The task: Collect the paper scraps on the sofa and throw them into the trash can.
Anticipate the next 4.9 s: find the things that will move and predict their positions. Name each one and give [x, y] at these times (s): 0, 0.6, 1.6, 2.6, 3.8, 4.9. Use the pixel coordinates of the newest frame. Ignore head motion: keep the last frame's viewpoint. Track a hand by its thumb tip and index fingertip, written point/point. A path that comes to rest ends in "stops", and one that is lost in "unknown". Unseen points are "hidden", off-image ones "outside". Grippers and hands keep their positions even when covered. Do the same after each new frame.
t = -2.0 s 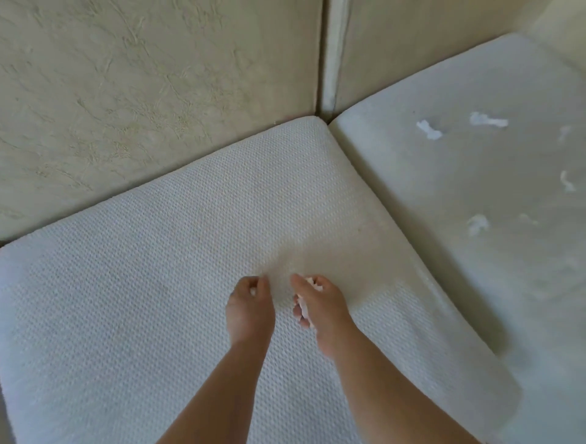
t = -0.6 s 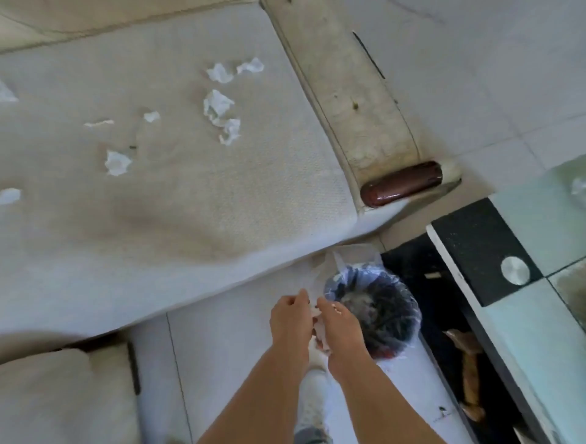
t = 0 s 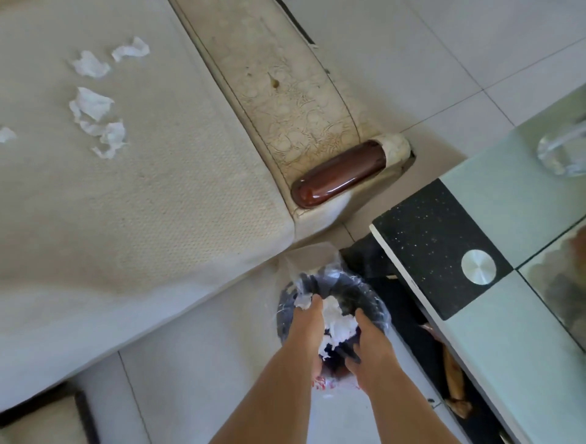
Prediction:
crumpled white paper scrap: [111, 139] [111, 139] [111, 139] [74, 123] hidden hidden
left hand: [317, 290]/[311, 307] [149, 188]/[160, 201] [97, 100]/[91, 77] outside outside outside
right hand: [353, 308]/[353, 321] [194, 189]/[183, 201] [107, 38]/[125, 30] [65, 118]/[66, 118] outside outside

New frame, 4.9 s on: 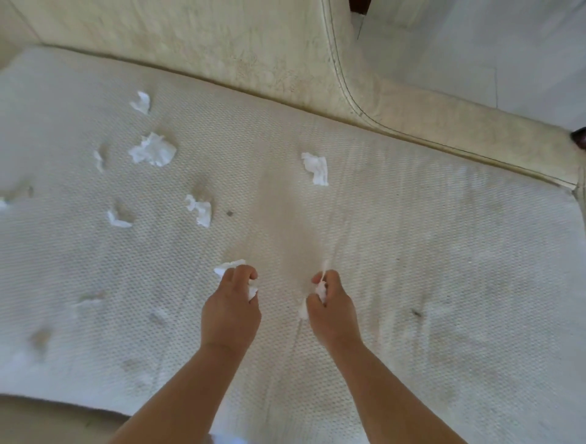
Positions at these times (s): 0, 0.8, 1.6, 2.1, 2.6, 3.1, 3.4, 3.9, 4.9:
thin white paper strip: [322, 286] hidden [259, 274] [259, 274] hidden hidden hidden hidden hidden
squarish white paper scrap: [315, 168] [315, 168] [313, 163] [269, 164] hidden hidden hidden hidden hidden
folded white paper scrap: [229, 268] [148, 273] hidden hidden hidden hidden hidden hidden hidden
twisted white paper scrap: [199, 210] [199, 210] [205, 198] [190, 202] hidden hidden hidden hidden hidden
large crumpled paper scrap: [153, 150] [153, 150] [153, 150] [153, 150] [145, 154] [149, 134] [154, 132] [141, 202] [77, 293]
small folded paper scrap: [141, 102] [141, 102] [141, 102] [141, 102] [141, 102] [144, 102] [153, 106] [147, 172] [74, 267]
short white paper sliver: [98, 160] [98, 160] [98, 160] [98, 160] [98, 160] [108, 160] [114, 164] hidden hidden
ragged white paper scrap: [3, 203] [3, 203] [3, 203] [3, 203] [3, 203] [3, 203] [3, 203] outside hidden
left hand: [255, 286]/[255, 273] [149, 261]/[135, 249] [205, 193]/[198, 192] [192, 192]/[188, 195] [101, 170]/[89, 165] [106, 156]/[109, 169] [111, 160]/[115, 170] outside outside
right hand: [313, 295]/[312, 286] [200, 226]/[208, 218] [295, 163]/[312, 149] [244, 166]/[251, 172] [141, 155]/[157, 148] [124, 109]/[140, 86] [137, 108]/[149, 114] [126, 177]/[134, 182] [44, 285]/[58, 277]

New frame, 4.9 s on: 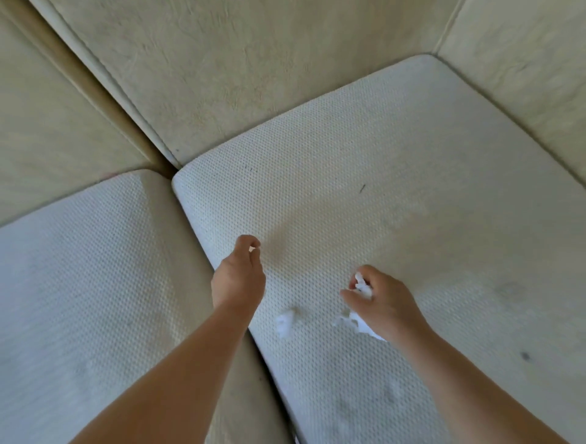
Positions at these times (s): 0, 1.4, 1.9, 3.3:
large crumpled paper scrap: [364, 322] outside outside outside
small folded paper scrap: [363, 286] outside hidden hidden
left hand: [253, 243]/[257, 247] outside outside outside
right hand: [342, 289]/[354, 290] outside outside outside

